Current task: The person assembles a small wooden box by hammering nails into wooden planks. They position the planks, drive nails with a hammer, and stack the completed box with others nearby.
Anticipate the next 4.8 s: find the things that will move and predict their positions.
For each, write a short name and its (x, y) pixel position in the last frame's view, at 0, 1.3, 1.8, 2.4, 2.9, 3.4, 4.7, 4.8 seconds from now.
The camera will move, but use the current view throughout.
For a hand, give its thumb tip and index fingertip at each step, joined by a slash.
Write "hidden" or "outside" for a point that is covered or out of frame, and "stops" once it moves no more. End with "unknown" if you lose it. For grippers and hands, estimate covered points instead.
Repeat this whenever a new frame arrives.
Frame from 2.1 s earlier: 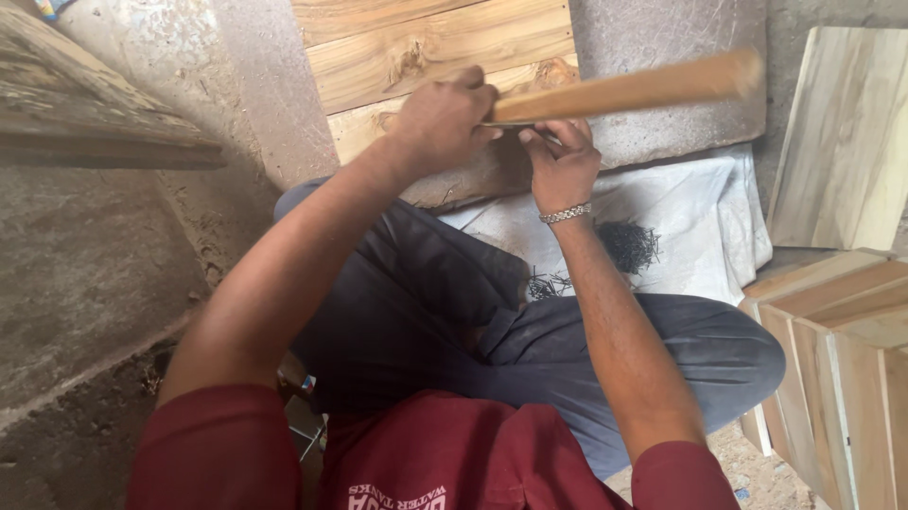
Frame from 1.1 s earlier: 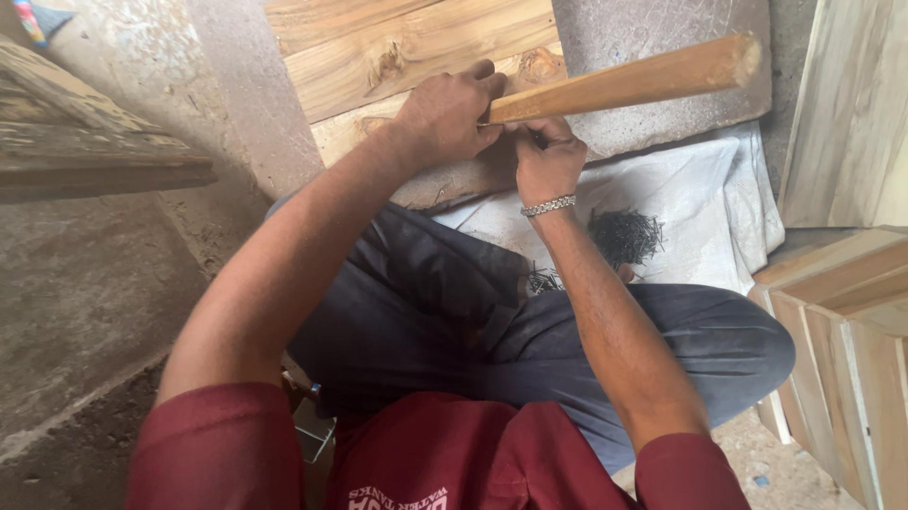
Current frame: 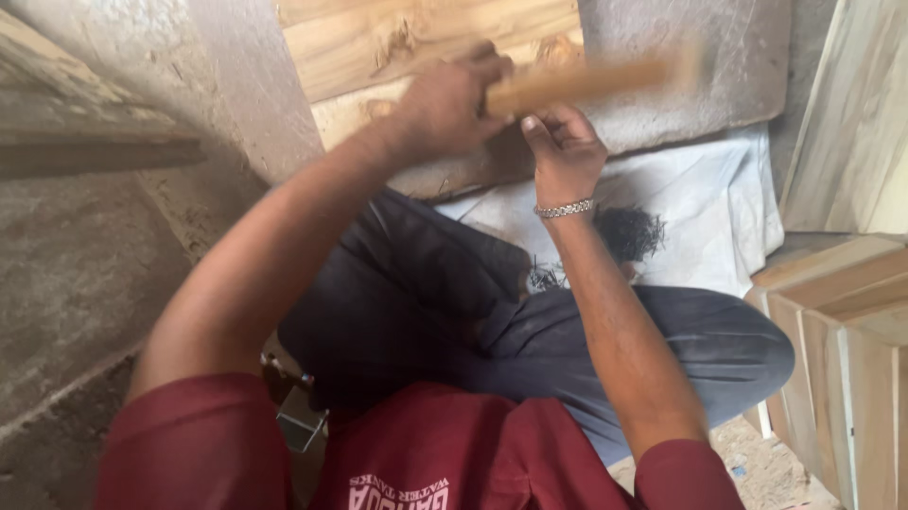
wooden-handled hammer: (582, 85) (619, 68) (590, 86) (577, 91) (755, 153) (594, 40) (563, 43) (549, 52)
left hand: (501, 120)/(511, 68) (508, 127)/(506, 101) (518, 134)/(522, 103) (519, 143)/(506, 107) (609, 250)/(600, 179) (509, 121)/(504, 106) (500, 96)/(503, 100) (500, 89)/(506, 82)
right hand: (526, 122)/(539, 107) (531, 122)/(526, 117) (533, 119)/(532, 123) (538, 129)/(546, 130) (685, 150)/(692, 151) (535, 48)/(557, 71) (501, 55)/(525, 54) (497, 61)/(519, 56)

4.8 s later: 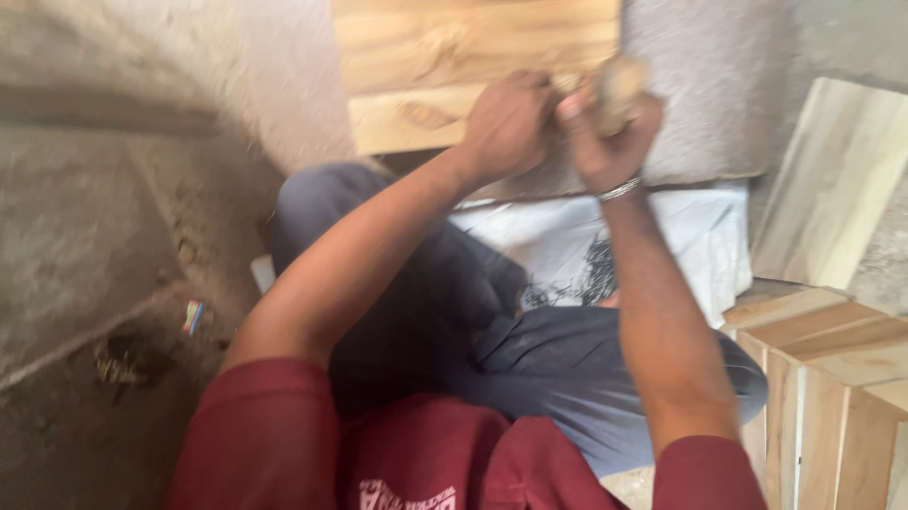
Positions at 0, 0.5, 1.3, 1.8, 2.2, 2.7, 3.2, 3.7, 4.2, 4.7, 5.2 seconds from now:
wooden-handled hammer: (613, 102) (549, 145) (634, 117) (542, 167) (511, 152) (580, 134) (501, 165) (576, 141) (549, 197) (557, 199) (577, 135)
left hand: (546, 124)/(553, 118) (553, 138)/(555, 123) (545, 139)/(541, 141) (581, 135)/(559, 111) (550, 125)/(554, 112) (556, 119)/(546, 109) (556, 127)/(555, 114) (561, 119)/(565, 103) (592, 134)/(608, 119) (601, 90)/(590, 85) (588, 70)/(577, 64)
right hand: (564, 100)/(580, 99) (555, 119)/(584, 128) (592, 111)/(607, 129) (550, 140)/(589, 146) (554, 128)/(598, 136) (609, 105)/(619, 133) (549, 135)/(597, 142) (573, 113)/(601, 134) (643, 254)/(643, 269) (609, 271)/(587, 275) (603, 222)/(595, 216)

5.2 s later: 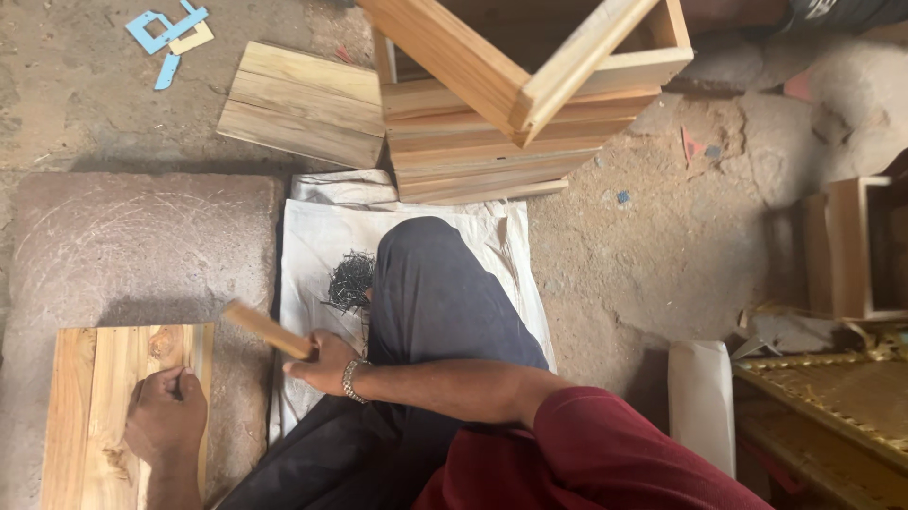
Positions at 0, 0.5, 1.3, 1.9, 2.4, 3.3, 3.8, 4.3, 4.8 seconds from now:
stack of wooden box frames: (518, 92) (518, 92) (519, 91) (501, 51) (355, 12) (74, 35) (49, 34) outside outside
left hand: (189, 375)/(185, 382) (308, 211)/(307, 200) (394, 103)/(396, 122) (359, 52)/(378, 80) outside/(249, 17) outside outside (46, 186)/outside (360, 344)/(350, 337)
right hand: (284, 371)/(306, 354) (728, 223)/(708, 219) (579, 117)/(563, 121) (540, 89)/(528, 94) outside/(406, 3) outside outside (14, 111)/outside (340, 276)/(331, 248)

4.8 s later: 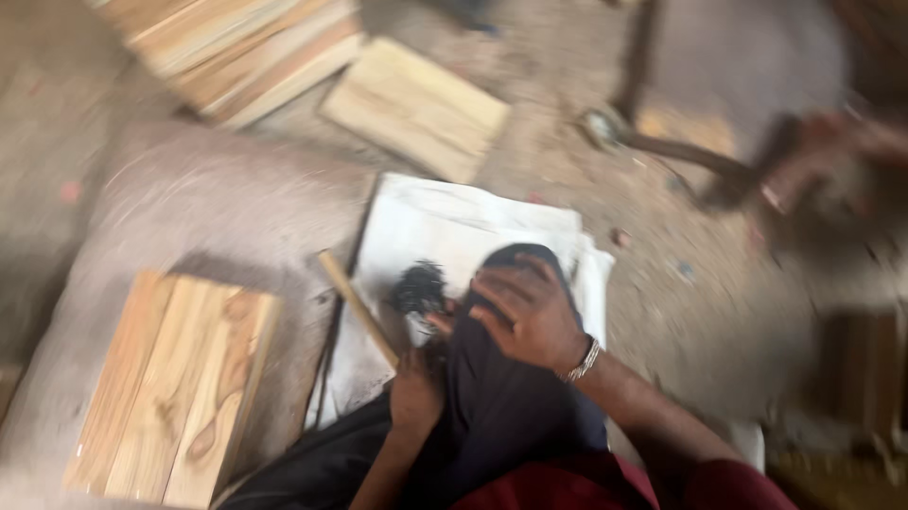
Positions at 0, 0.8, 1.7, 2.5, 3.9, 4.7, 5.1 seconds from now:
wooden-handled hammer: (363, 315) (363, 315) (363, 315) (363, 315) (363, 315) (427, 323) (337, 281)
left hand: (442, 362)/(433, 351) (470, 334)/(456, 342) (452, 360)/(456, 351) (461, 359)/(462, 343) (342, 343)/(336, 342) (311, 356)/(264, 334) (310, 356)/(271, 335)
right hand: (479, 312)/(481, 282) (578, 328)/(595, 300) (589, 339)/(601, 313) (585, 340)/(593, 315) (467, 390)/(463, 357) (409, 360)/(414, 335) (309, 312)/(309, 299)

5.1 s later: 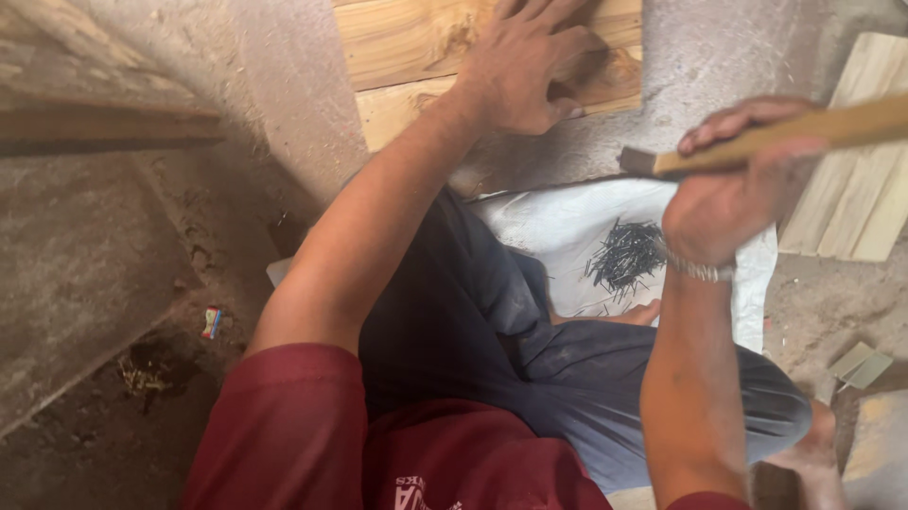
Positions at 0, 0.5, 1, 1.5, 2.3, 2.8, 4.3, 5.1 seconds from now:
wooden-handled hammer: (766, 142) (650, 121) (661, 113) (638, 113) (600, 115) (606, 101) (645, 58) (676, 53)
left hand: (571, 113)/(592, 41) (553, 110)/(590, 51) (551, 113)/(582, 55) (561, 117)/(580, 60) (567, 97)/(585, 67) (557, 103)/(577, 81) (564, 102)/(577, 78) (572, 108)/(583, 79)
right hand: (784, 152)/(761, 124) (602, 82)/(612, 92) (605, 74)/(612, 85) (584, 86)/(606, 85) (553, 71)/(586, 105) (555, 61)/(590, 99) (582, 39)/(599, 77) (599, 37)/(611, 75)

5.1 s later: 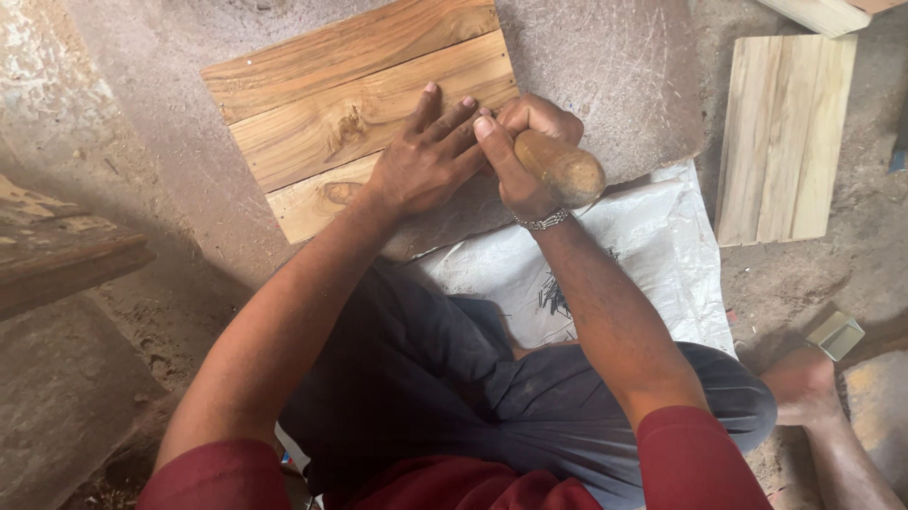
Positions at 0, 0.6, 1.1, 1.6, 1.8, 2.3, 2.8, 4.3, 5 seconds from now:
wooden-handled hammer: (546, 156) (544, 148) (591, 117) (592, 114) (632, 97) (721, 272) (778, 436) (675, 291) (675, 291)
wooden box with three-plank panel: (369, 116) (369, 116) (369, 116) (369, 116) (369, 116) (369, 116) (369, 116) (394, 110) (458, 143)
left hand: (485, 163)/(490, 131) (486, 164)/(488, 131) (478, 156)/(483, 136) (489, 164)/(484, 134) (495, 173)/(485, 132) (482, 153)/(478, 131) (464, 207)/(461, 191) (272, 150)/(265, 146) (312, 166)/(313, 142)
right hand: (484, 115)/(505, 147) (483, 112)/(503, 142) (502, 102)/(522, 130) (511, 99)/(533, 124) (577, 88)/(566, 110) (727, 228)/(687, 247) (708, 380)/(693, 400) (565, 234)/(608, 186) (559, 290)/(584, 242)

